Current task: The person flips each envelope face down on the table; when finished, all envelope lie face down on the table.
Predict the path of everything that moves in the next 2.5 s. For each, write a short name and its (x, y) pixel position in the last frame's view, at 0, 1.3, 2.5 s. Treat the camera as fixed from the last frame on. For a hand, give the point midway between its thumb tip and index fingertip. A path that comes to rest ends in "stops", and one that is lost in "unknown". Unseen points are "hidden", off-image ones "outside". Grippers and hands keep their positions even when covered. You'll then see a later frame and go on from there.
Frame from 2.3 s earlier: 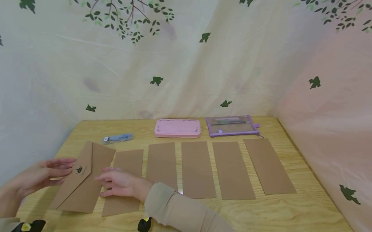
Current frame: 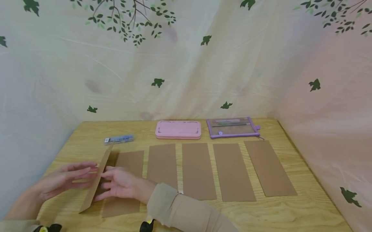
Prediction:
left hand: (93, 168) (75, 167) unknown
right hand: (97, 170) (109, 171) unknown

